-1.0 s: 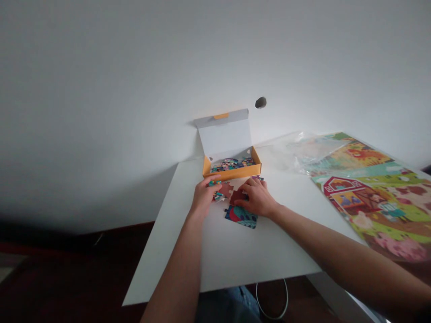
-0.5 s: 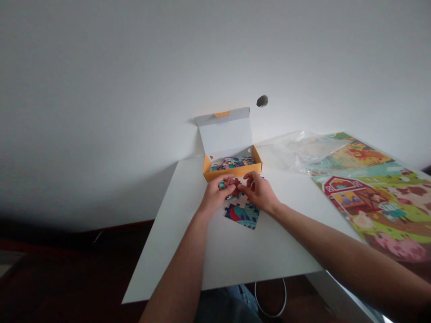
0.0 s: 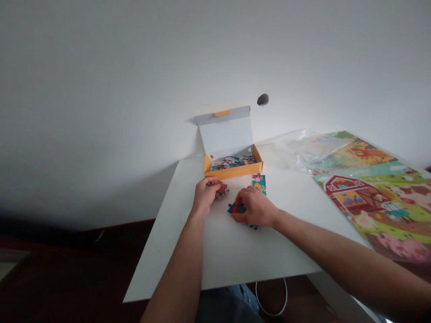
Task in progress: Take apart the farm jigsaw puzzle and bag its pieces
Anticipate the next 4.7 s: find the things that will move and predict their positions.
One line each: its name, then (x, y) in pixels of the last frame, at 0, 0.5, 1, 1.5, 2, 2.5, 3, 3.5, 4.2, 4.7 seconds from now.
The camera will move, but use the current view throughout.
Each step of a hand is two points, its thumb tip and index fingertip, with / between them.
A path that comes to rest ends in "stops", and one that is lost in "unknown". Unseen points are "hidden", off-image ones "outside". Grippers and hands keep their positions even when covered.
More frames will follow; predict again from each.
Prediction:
stack of teal puzzle pieces: (220, 189) (223, 191) (231, 191) (229, 191) (224, 189) (227, 190) (236, 189) (225, 188) (228, 190) (229, 190)
teal jigsaw section: (248, 212) (250, 218) (254, 219) (254, 219) (254, 219) (254, 219) (254, 219) (244, 201) (252, 196) (255, 199)
left hand: (222, 185)/(219, 178) (224, 186)/(224, 180) (238, 187)/(237, 180) (233, 186)/(231, 180) (227, 183)/(223, 178) (232, 184)/(228, 178) (242, 187)/(241, 181) (227, 181)/(223, 176) (229, 183)/(227, 179) (231, 184)/(227, 180)
right hand: (235, 215)/(238, 207) (240, 207)/(242, 197) (241, 187)/(246, 181) (251, 191)/(250, 178) (242, 194)/(246, 186) (248, 197)/(255, 185) (237, 196)/(242, 183) (242, 210)/(245, 196) (247, 193)/(252, 182) (252, 189)/(259, 185)

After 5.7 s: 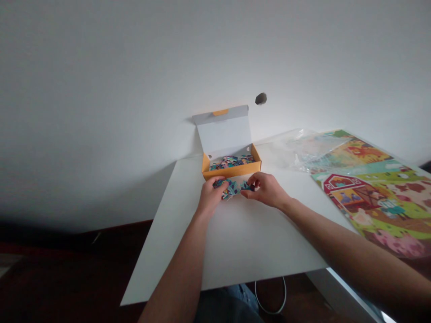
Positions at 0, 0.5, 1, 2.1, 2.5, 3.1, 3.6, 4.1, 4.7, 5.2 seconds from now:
orange puzzle box: (230, 159) (230, 159) (224, 158) (220, 157) (217, 156) (215, 154) (214, 154) (214, 154) (216, 155) (207, 158)
stack of teal puzzle pieces: (228, 188) (216, 170) (226, 159) hidden hidden hidden hidden hidden hidden hidden
left hand: (230, 181)/(226, 179) (217, 165)/(213, 158) (204, 152)/(196, 143) (214, 173)/(221, 157) (215, 169)/(210, 155) (217, 164)/(209, 148) (214, 161)/(210, 148) (213, 161)/(210, 147) (220, 163)/(216, 150) (215, 170)/(215, 154)
right hand: (242, 194)/(249, 188) (243, 180)/(245, 172) (248, 174)/(247, 175) (258, 175)/(257, 159) (257, 176)/(255, 163) (256, 176)/(253, 165) (256, 176)/(253, 166) (256, 177)/(252, 168) (256, 176)/(251, 168) (266, 176)/(256, 164)

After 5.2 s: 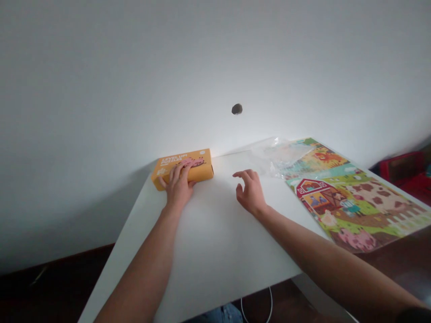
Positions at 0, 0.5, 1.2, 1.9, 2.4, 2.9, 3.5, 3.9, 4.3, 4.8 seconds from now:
bubble wrap bag: (285, 155) (278, 156) (192, 140) (182, 167) stops
clear plastic bag: (259, 157) (260, 156) (186, 131) (192, 149) stops
farm jigsaw puzzle: (350, 205) (350, 205) (350, 205) (350, 205) (318, 226) (256, 225) (245, 228) (240, 229) (240, 233) (240, 233)
left hand: (193, 181)/(192, 163) (230, 192)/(232, 176) (231, 196)/(235, 190) (224, 194)/(228, 192) (234, 199)/(236, 196) (217, 196)/(222, 190) (198, 213)/(204, 200) (191, 206)/(190, 198) (190, 202)/(189, 195) (194, 200)/(194, 196)
right hand: (244, 185)/(235, 173) (282, 159)/(279, 156) (208, 158)/(206, 155) (293, 176)/(289, 162) (283, 221)/(288, 197) (225, 223)/(233, 201) (201, 275)/(198, 242) (200, 272)/(194, 243) (201, 205)/(205, 205) (205, 197)/(205, 197)

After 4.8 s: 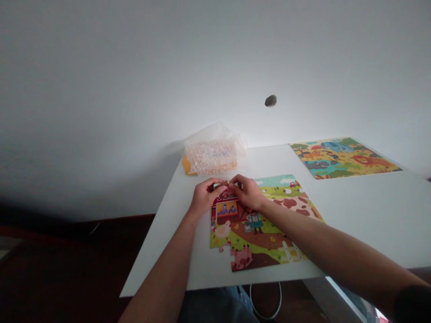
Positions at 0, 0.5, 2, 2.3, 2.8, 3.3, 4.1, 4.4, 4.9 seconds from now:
stack of farm puzzle pieces: (221, 186) (214, 183) (238, 178) (241, 181) (247, 183) (244, 182) (253, 185) (251, 182) (254, 187)
left hand: (222, 186)/(222, 182) (216, 180)/(213, 178) (240, 182)/(238, 170) (244, 183)/(241, 170) (253, 186)/(249, 172) (249, 185)/(244, 170) (260, 189)/(257, 176) (253, 183)/(250, 174) (262, 192)/(258, 181)
right hand: (232, 185)/(231, 185) (230, 190)/(231, 179) (263, 191)/(258, 176) (263, 180)/(259, 178) (262, 182)/(257, 180) (265, 185)/(258, 182) (262, 186)/(253, 179) (267, 194)/(257, 171) (276, 193)/(259, 174)

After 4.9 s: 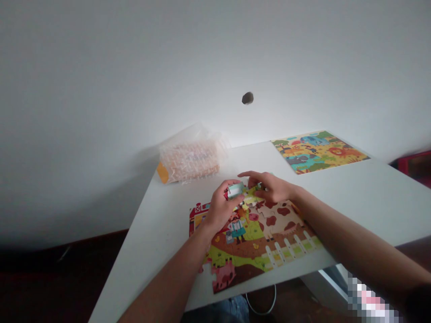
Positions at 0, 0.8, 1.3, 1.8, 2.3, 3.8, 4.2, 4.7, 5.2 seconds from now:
stack of farm puzzle pieces: (236, 191) (240, 196) (243, 199) (240, 182) (250, 187) (241, 186) (235, 184) (241, 182) (240, 182)
left hand: (244, 196)/(240, 184) (246, 203)/(249, 189) (253, 205)/(253, 192) (245, 179)/(242, 170) (259, 189)/(254, 176) (242, 182)/(239, 171) (238, 176)/(230, 166) (247, 180)/(241, 173) (244, 179)/(237, 170)
right hand: (258, 195)/(240, 177) (257, 189)/(248, 180) (260, 192)/(254, 190) (262, 187)/(260, 186) (259, 181)/(255, 177) (262, 189)/(260, 175) (259, 178)/(259, 173) (255, 180)/(251, 172) (258, 195)/(253, 181)

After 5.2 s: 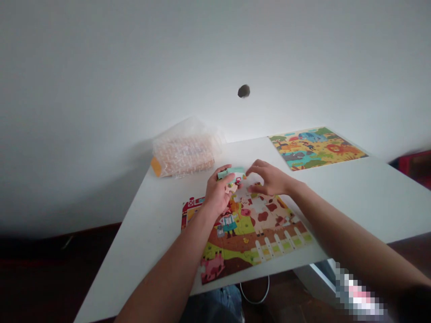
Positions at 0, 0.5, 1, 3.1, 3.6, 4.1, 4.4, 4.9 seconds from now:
clear plastic bag: (196, 134) (196, 134) (196, 134) (260, 171) (254, 173) (262, 173) (266, 176) (268, 176)
farm jigsaw puzzle: (240, 224) (240, 224) (240, 224) (240, 224) (240, 224) (240, 224) (236, 229) (231, 231)
stack of farm puzzle pieces: (232, 178) (230, 176) (239, 173) hidden (257, 157) stops
left hand: (236, 175)/(231, 166) (233, 173)/(227, 167) (236, 173)/(238, 165) (260, 195)/(261, 188) (239, 175)/(238, 168) unknown
right hand: (251, 191)/(247, 177) (251, 180)/(252, 177) (239, 178)/(240, 170) unknown

